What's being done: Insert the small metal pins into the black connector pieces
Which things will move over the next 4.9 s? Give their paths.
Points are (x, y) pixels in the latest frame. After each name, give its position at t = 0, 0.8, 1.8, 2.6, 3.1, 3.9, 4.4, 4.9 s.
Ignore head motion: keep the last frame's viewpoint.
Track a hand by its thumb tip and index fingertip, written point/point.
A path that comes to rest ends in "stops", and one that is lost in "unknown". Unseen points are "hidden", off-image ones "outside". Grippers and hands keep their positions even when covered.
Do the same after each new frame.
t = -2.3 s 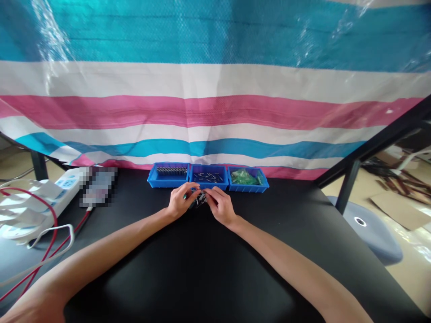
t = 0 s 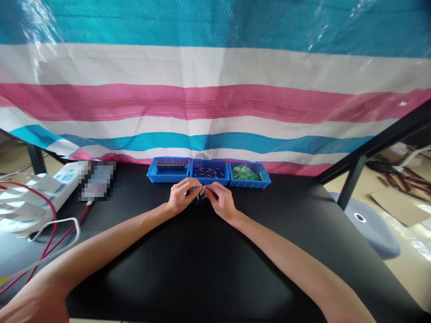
small metal pin: (203, 188) (204, 185) (204, 187) (216, 175) hidden hidden hidden hidden
left hand: (200, 189)/(202, 186) (198, 186)/(201, 181) (201, 188)/(200, 184) (200, 185)/(200, 177) (196, 183)/(198, 179) stops
right hand: (206, 190)/(203, 189) (210, 189)/(204, 184) (209, 189)/(206, 191) (216, 181)/(213, 186) (206, 191)/(204, 190) (203, 194)/(205, 190) stops

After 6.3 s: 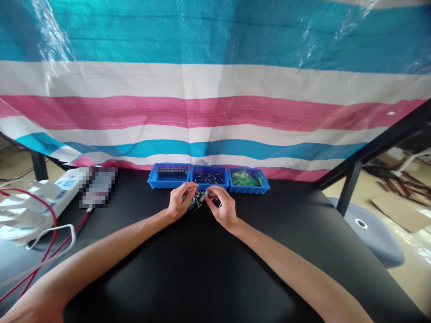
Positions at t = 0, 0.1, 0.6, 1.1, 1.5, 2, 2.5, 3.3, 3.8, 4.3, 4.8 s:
small black connector piece with green board: (186, 195) (186, 195) (186, 195) (186, 196) (187, 196) (188, 194) (199, 193) (201, 194) stops
left hand: (195, 190)/(198, 187) (195, 190)/(198, 187) (195, 190)/(198, 187) (195, 190)/(198, 187) (195, 190)/(198, 187) (198, 191)/(199, 188) (203, 195)/(204, 188) (201, 194)/(202, 194) (204, 197)/(204, 192) (202, 195)/(204, 189) (201, 194)/(205, 189)

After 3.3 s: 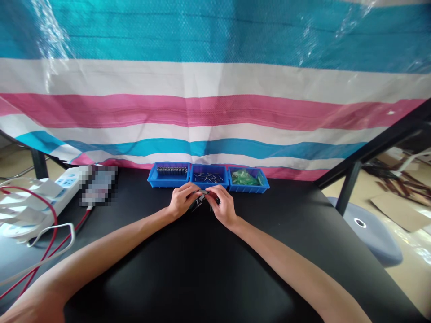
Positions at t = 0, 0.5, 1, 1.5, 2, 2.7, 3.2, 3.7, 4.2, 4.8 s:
small black connector piece with green board: (201, 193) (201, 192) (200, 191) (202, 191) (202, 193) (201, 194) (202, 191) (181, 165) (179, 169) (181, 169)
left hand: (200, 193)/(201, 192) (203, 195)/(204, 190) (202, 193)/(203, 188) (200, 193)/(204, 188) (200, 194)/(205, 189) (198, 193)/(201, 189) (201, 194)/(203, 189) (186, 165)/(186, 161) (184, 171)/(184, 170) (182, 173)/(183, 171)

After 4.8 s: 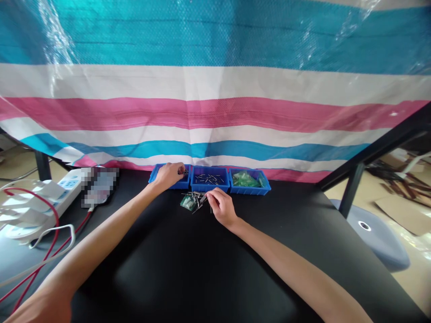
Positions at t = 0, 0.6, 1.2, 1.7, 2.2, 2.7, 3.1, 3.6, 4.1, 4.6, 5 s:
small black connector piece with green board: (189, 204) (189, 204) hidden hidden (197, 194) (196, 192) (194, 193) stops
left hand: (183, 174)/(184, 172) (185, 174)/(187, 176) (193, 210)/(192, 207) (196, 210)/(196, 210) (202, 193)/(204, 193) stops

